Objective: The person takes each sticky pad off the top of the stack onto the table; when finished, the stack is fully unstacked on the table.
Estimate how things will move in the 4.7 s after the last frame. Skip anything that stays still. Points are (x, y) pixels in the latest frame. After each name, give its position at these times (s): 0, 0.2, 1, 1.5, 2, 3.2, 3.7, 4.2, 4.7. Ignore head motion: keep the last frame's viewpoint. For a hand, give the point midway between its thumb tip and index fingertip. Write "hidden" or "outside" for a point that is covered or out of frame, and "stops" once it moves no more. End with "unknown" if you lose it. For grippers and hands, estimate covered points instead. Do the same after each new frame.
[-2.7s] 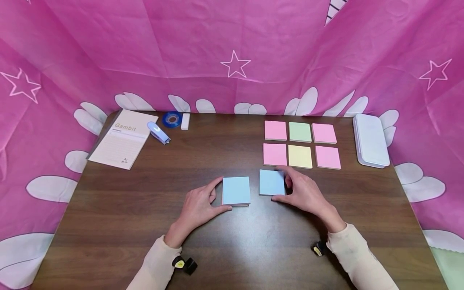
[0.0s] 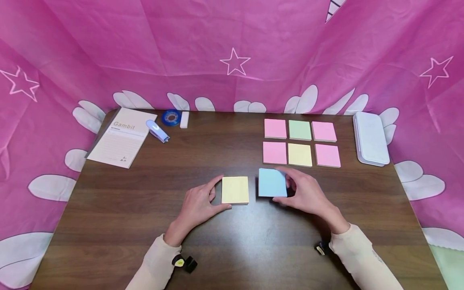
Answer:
blue sticky note pad: (273, 183) (283, 182) (300, 182) stops
yellow sticky note pad: (235, 189) (235, 189) (235, 189) (235, 189) (235, 189) (235, 189) (238, 187) (243, 163) (241, 160)
right hand: (267, 184) (277, 183) (294, 183) (294, 183) (282, 184) (232, 190) (235, 187) (239, 167) (238, 163)

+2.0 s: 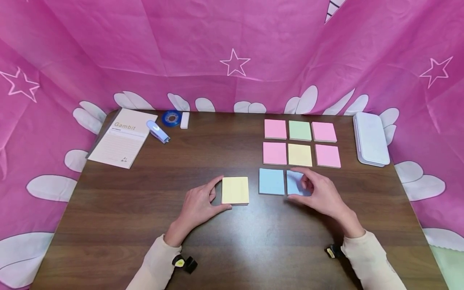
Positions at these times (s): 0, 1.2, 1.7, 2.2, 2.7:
yellow sticky note pad: (235, 190) (235, 190) (238, 187) (243, 163) (241, 160)
right hand: (282, 184) (233, 190) (235, 188) (239, 167) (238, 163)

